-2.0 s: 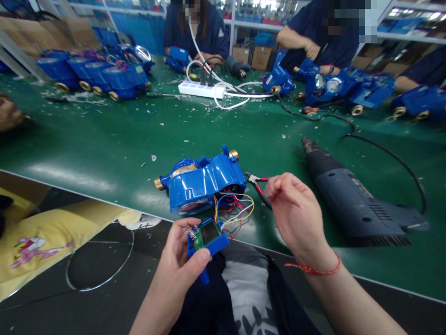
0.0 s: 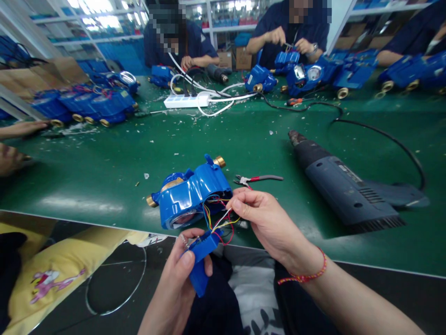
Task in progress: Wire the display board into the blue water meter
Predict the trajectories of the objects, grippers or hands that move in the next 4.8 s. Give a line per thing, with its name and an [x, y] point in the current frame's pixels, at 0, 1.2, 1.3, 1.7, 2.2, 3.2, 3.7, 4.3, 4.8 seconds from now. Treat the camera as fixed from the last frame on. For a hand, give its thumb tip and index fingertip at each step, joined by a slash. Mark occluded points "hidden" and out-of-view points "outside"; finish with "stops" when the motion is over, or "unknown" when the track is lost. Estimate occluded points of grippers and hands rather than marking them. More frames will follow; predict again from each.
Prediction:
left hand: [193, 243]/[202, 235] [215, 256]/[196, 235] [213, 255]/[194, 236] [210, 256]/[194, 235] [214, 259]/[195, 235] [217, 262]/[190, 234] [217, 260]/[192, 234] [216, 258]/[191, 235] [213, 258]/[191, 237]
right hand: [226, 202]/[227, 211] [231, 208]/[231, 220] [247, 196]/[246, 213] [239, 225]/[231, 227] [226, 226]/[223, 234] [224, 233]/[225, 241] [225, 226]/[224, 236] [239, 217]/[236, 225] [246, 207]/[244, 220]

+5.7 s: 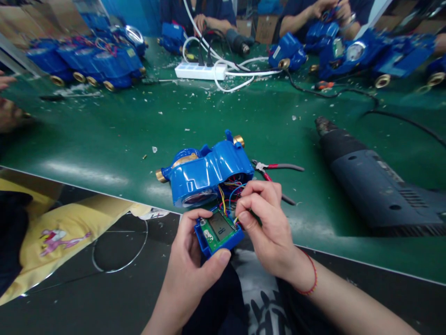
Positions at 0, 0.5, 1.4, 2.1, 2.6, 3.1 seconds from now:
left hand: [229, 243]/[211, 218] [220, 239]/[207, 217] [221, 241]/[206, 218] [219, 239]/[204, 217] [228, 244]/[208, 218] [225, 242]/[203, 218]
right hand: [242, 210]/[238, 221] [266, 197]/[265, 211] [268, 188]/[265, 198] [249, 204]/[244, 208] [251, 199]/[248, 209] [239, 215]/[233, 215]

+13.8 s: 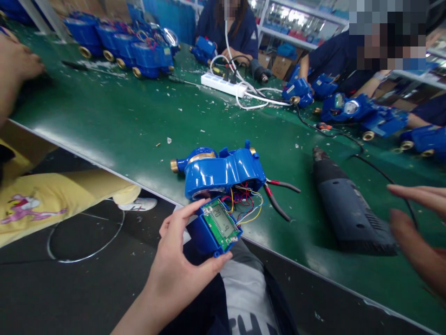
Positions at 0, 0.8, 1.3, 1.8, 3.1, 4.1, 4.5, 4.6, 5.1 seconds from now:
bunch of thin colored wires: [248, 205] [239, 205] [240, 212] [248, 208] stops
right hand: [374, 205]/[382, 189] [248, 216]/[237, 218] [248, 212]/[242, 218] [270, 215]/[264, 214] [250, 217]/[239, 225] [250, 224]/[242, 225] [266, 212]/[262, 213] [275, 214]/[272, 222] [250, 217]/[245, 219]

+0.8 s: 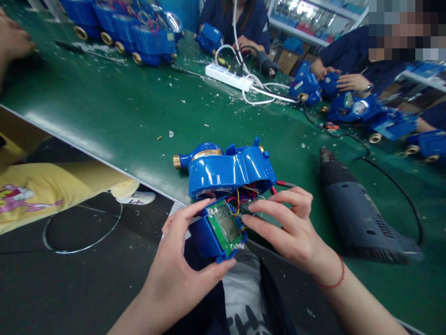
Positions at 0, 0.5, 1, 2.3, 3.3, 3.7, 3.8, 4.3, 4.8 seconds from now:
bunch of thin colored wires: [247, 207] [248, 214] [257, 211] [253, 213] [256, 213] stops
left hand: [225, 251]/[209, 203] [225, 248]/[208, 204] [225, 249]/[206, 204] [228, 252]/[209, 206] [230, 253]/[208, 207] [227, 252]/[206, 206] [227, 252]/[205, 207] [232, 247]/[206, 205] [236, 249]/[209, 205]
right hand: [258, 220]/[246, 221] [257, 215]/[252, 221] [280, 219]/[276, 218] [260, 220]/[247, 228] [259, 227]/[250, 229] [276, 216]/[272, 216] [286, 218]/[282, 227] [259, 220]/[254, 223] [263, 222]/[255, 223]

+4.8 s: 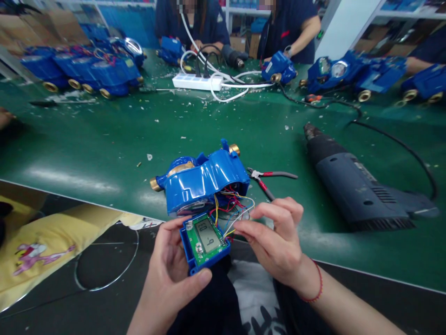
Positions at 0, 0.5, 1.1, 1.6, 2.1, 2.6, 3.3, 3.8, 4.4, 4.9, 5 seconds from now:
green LCD display board in blue housing: [205, 240] [206, 239] [206, 240] [207, 241] [207, 240] [211, 239] [216, 239] [228, 231] stops
bunch of thin colored wires: [238, 214] [240, 212] [237, 216] [240, 214] [240, 214] [240, 214] [245, 209] [246, 201] [246, 211] stops
left hand: [216, 263]/[189, 222] [211, 261]/[190, 221] [217, 260]/[192, 222] [220, 257]/[189, 222] [220, 257]/[190, 222] [223, 260]/[193, 223] [229, 258]/[196, 226] [219, 237]/[241, 217] [241, 197]/[245, 210] stops
right hand: [245, 225]/[237, 228] [260, 209]/[253, 211] [251, 216]/[242, 223] [275, 195]/[273, 201] [255, 220]/[253, 225] [259, 227]/[248, 234] [250, 227]/[247, 225] [244, 212]/[242, 217] [246, 207]/[248, 217] [264, 207]/[268, 225] [259, 214]/[255, 211]

